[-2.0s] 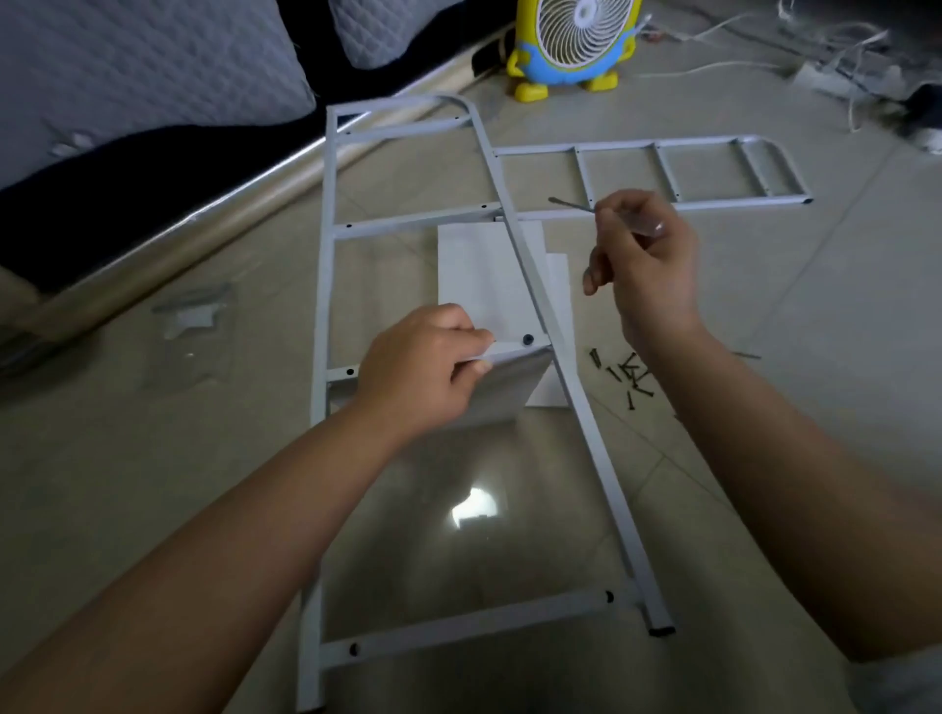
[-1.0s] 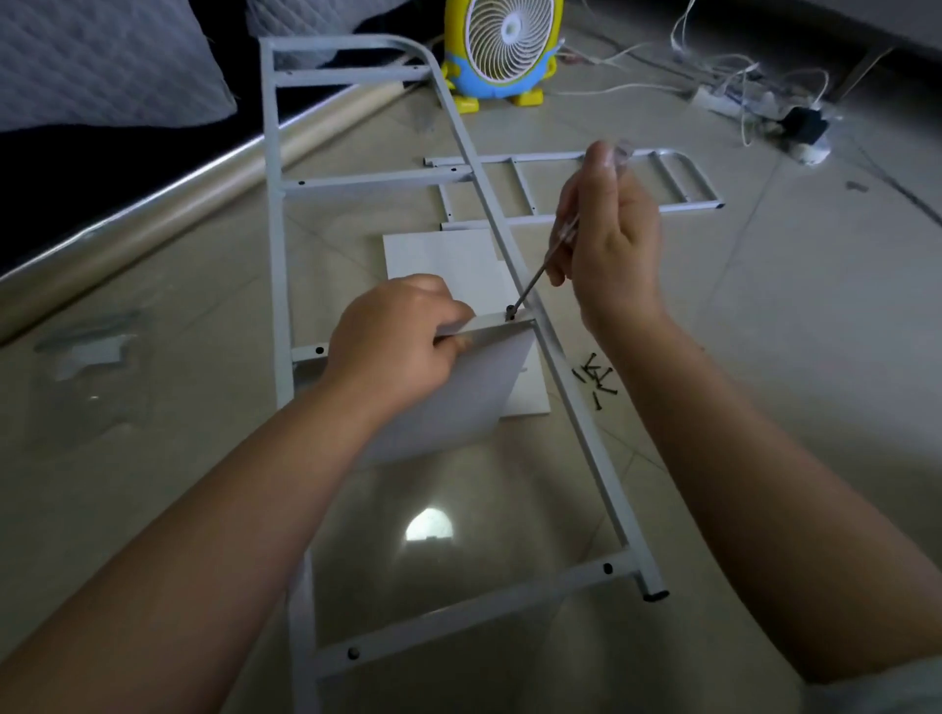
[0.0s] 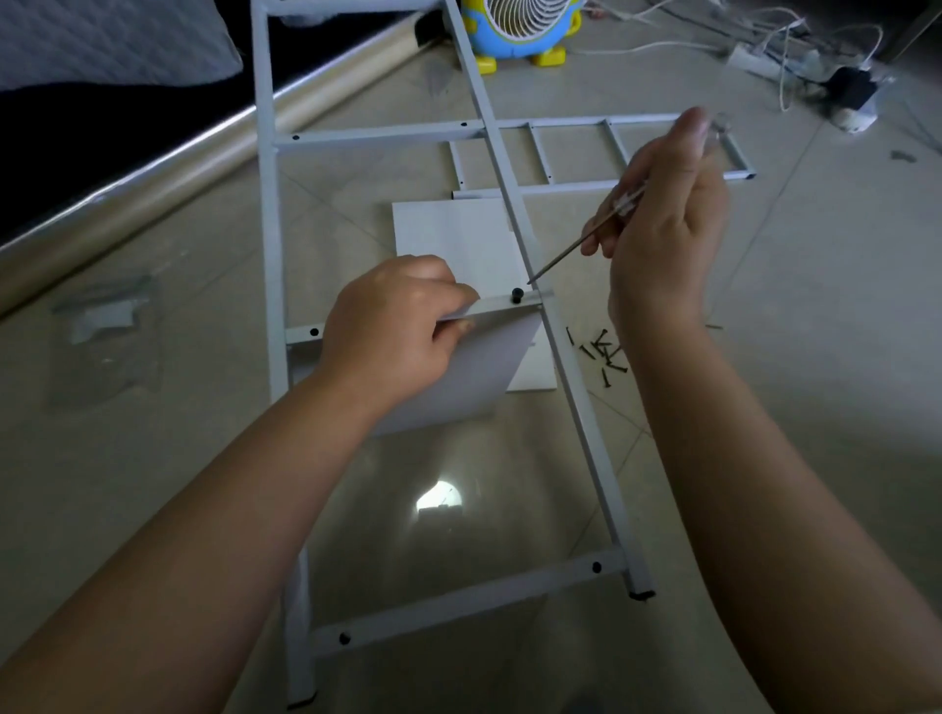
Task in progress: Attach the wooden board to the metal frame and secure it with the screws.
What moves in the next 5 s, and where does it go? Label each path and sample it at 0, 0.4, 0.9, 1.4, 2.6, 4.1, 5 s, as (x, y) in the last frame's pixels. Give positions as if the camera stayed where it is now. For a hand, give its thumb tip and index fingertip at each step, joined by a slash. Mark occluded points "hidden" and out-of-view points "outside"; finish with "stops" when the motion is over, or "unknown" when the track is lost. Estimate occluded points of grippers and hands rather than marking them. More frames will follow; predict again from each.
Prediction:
clear-handled screwdriver: (626, 203) (605, 207) (596, 215) (601, 219) (593, 219) (567, 202) (572, 216)
left hand: (458, 321)/(460, 315) (458, 321)/(458, 313) (467, 323)/(465, 320) (476, 325)/(458, 325) (465, 334)/(453, 325) (475, 329)/(459, 319) (467, 340)/(452, 335)
right hand: (691, 120)/(622, 182) (649, 123)/(599, 189) (620, 123)/(595, 186) (627, 131)/(595, 197) (615, 129)/(587, 199) (569, 106)/(548, 159) (533, 120)/(541, 172)

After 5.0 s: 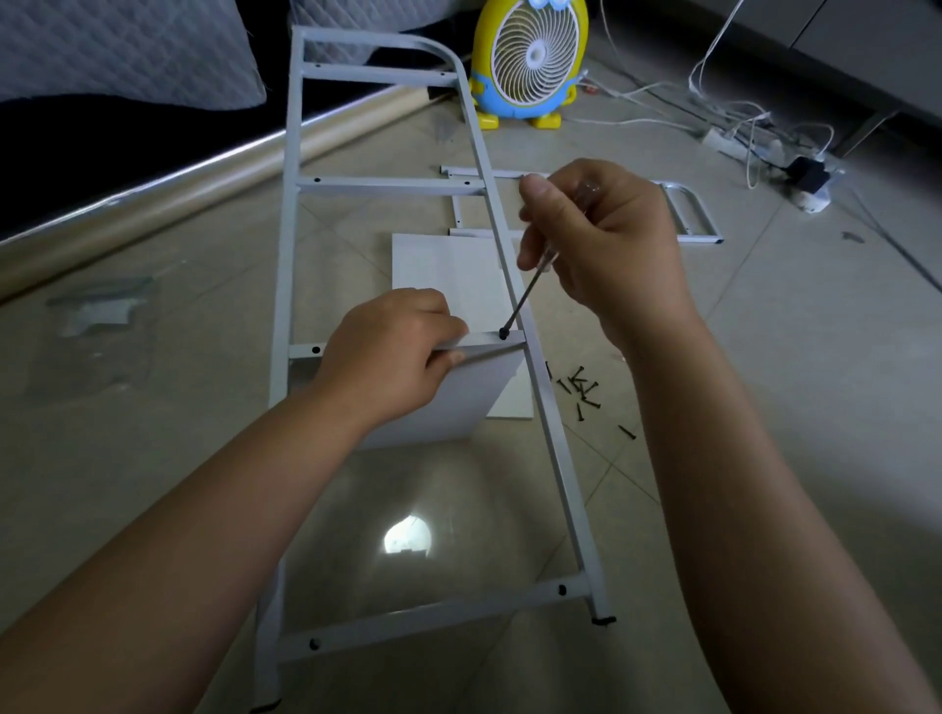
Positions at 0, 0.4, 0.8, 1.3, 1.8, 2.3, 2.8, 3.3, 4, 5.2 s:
white metal ladder frame: (408, 343) (406, 343) (406, 338) (405, 337) (404, 334) (408, 332) (408, 327) stops
white wooden board: (437, 403) (439, 402) (438, 399) (438, 400) (436, 399) (430, 394) (425, 393) (421, 392) (428, 387) (433, 390)
clear-handled screwdriver: (551, 253) (537, 250) (546, 252) (555, 250) (551, 244) (530, 246) (542, 241) (527, 239) (537, 237) (533, 327)
black screw: (503, 333) (504, 332) (503, 327) (504, 328) (502, 324) (501, 320) (501, 317) (498, 314) (502, 308) (491, 321)
left hand: (453, 357)/(439, 352) (450, 354)/(443, 347) (455, 346)/(444, 341) (449, 350)/(442, 341) (449, 347)/(433, 341) (464, 324)/(456, 311) (459, 323)/(452, 307) (456, 316)/(446, 302) (457, 313)/(445, 300) (450, 319)/(421, 329)
right hand: (523, 174)/(527, 216) (522, 213)/(529, 230) (524, 205)/(534, 184) (543, 205)/(556, 214) (546, 218)/(526, 186) (501, 225)/(535, 240) (551, 212)/(520, 218) (520, 207)/(510, 210) (526, 209)/(534, 198) (499, 327)/(483, 295)

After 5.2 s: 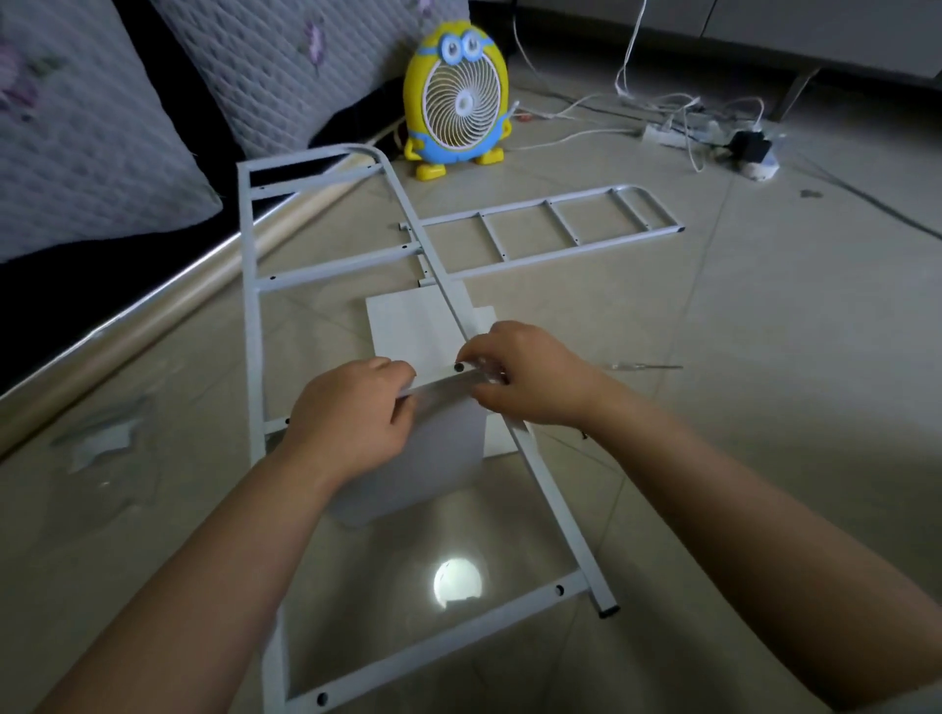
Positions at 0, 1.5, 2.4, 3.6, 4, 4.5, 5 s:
white metal ladder frame: (383, 393) (384, 416) (396, 434) (363, 414) (355, 412) (371, 409) (361, 410)
white wooden board: (417, 456) (458, 470) (393, 500) (294, 512) stops
clear-handled screwdriver: (497, 375) (609, 513) stops
black screw: hidden hidden hidden (288, 422) (280, 426) (274, 426) (263, 432)
left hand: (419, 384)/(395, 398) (434, 396)/(442, 370) (408, 461)/(381, 464) (279, 450)/(271, 448) (275, 420)/(275, 432) (280, 434)/(254, 408) (285, 458)/(262, 415)
right hand: (469, 380)/(449, 351) (587, 448)/(581, 444) (462, 348)/(451, 345) (321, 401)/(305, 406) (301, 405)/(306, 415) (273, 397)/(298, 398) (278, 423)/(293, 424)

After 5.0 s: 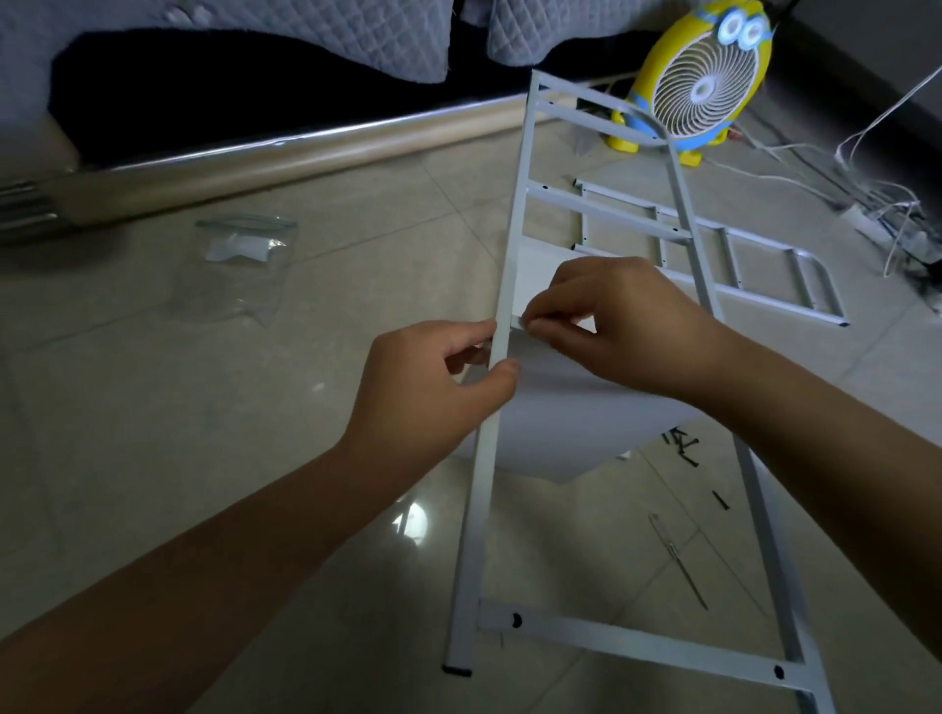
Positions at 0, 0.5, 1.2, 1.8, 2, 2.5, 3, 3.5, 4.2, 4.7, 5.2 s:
white metal ladder frame: (617, 349) (612, 353) (618, 348) (618, 354) (615, 357) (613, 368) (614, 362) (622, 365) (603, 365) (615, 383) (633, 433)
white wooden board: (574, 412) (574, 412) (574, 412) (574, 412) (574, 412) (574, 412) (574, 412) (574, 412) (593, 439) (664, 462) (680, 508)
clear-handled screwdriver: (677, 558) (677, 558) (677, 558) (677, 558) (677, 558) (677, 558) (677, 558) (677, 558) (677, 558) (677, 558) (735, 491)
black screw: (525, 322) (531, 323) (538, 323) hidden hidden hidden hidden (535, 342) hidden hidden hidden
left hand: (512, 356)/(503, 303) (525, 361)/(502, 314) (509, 356)/(496, 302) (508, 370)/(513, 298) (505, 377)/(496, 300) (511, 388)/(491, 318) (504, 390)/(495, 321) (500, 380)/(503, 327) (535, 404)/(537, 384) (587, 402)/(575, 392) (586, 431)/(619, 415)
right hand: (529, 319)/(520, 326) (507, 304)/(576, 332) (541, 315)/(546, 321) (512, 322)/(557, 333) (514, 324)/(537, 335) (504, 322)/(565, 349) (535, 346)/(539, 345) (528, 325)/(563, 322) (616, 400)/(641, 393) (731, 490)/(729, 499) (660, 552)/(660, 540)

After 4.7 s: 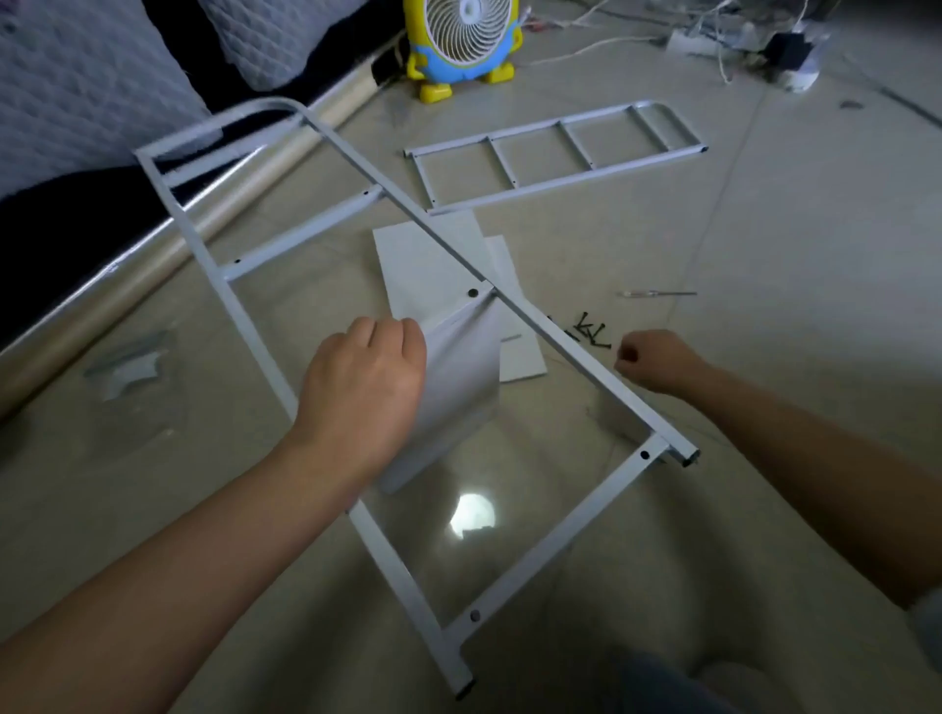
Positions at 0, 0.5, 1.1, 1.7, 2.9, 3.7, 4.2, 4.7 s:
white metal ladder frame: (405, 339) (433, 371) (419, 366) (412, 381) (400, 375) (404, 377) (407, 377) (421, 363)
white wooden board: (442, 386) (466, 413) (448, 410) (427, 424) (436, 414) stops
clear-handled screwdriver: (615, 423) (597, 351) (552, 179) (392, 299) (289, 301) (289, 304) (282, 304) (296, 284)
black screw: hidden hidden hidden (340, 401) (301, 399) (300, 403) (308, 404) (309, 389)
left hand: (376, 369)/(386, 360) (388, 392)/(417, 362) (393, 385)/(392, 389) (328, 424)/(298, 380) (323, 409)/(306, 361) (317, 411)/(304, 374) (318, 414)/(305, 377) (316, 396)/(271, 350)
right hand: (619, 357)/(624, 364) (606, 435)/(606, 425) (545, 179)/(543, 178) (393, 285)/(397, 284) (290, 281)/(283, 291) (290, 289)/(277, 292) (275, 304)/(281, 306) (270, 284)/(273, 227)

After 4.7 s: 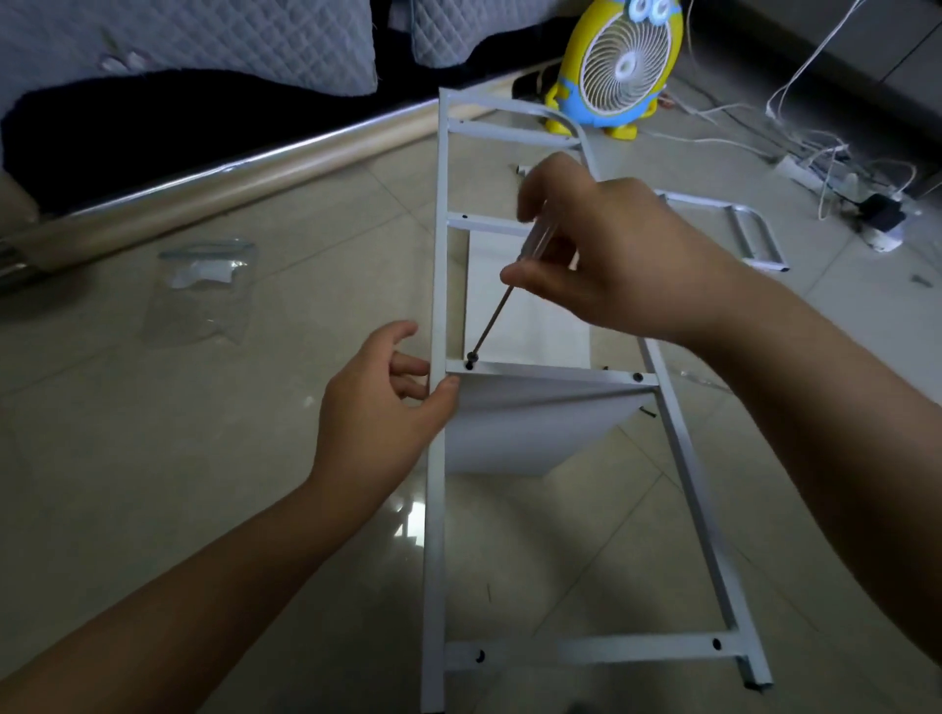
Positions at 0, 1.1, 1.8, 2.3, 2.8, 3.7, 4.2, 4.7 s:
clear-handled screwdriver: (523, 265) (486, 273) (499, 276) (506, 262) (495, 276) (521, 292) (500, 272) (497, 276)
left hand: (446, 366)/(416, 308) (452, 374)/(434, 363) (451, 379)/(432, 368) (449, 368)/(433, 352) (451, 379)/(433, 361) stops
right hand: (502, 256)/(508, 207) (461, 230)/(494, 240) (518, 252)/(488, 258) (512, 248)/(500, 250) (442, 226)/(518, 242) (481, 234)/(477, 222) (518, 232)/(485, 249) (451, 206)/(527, 230)

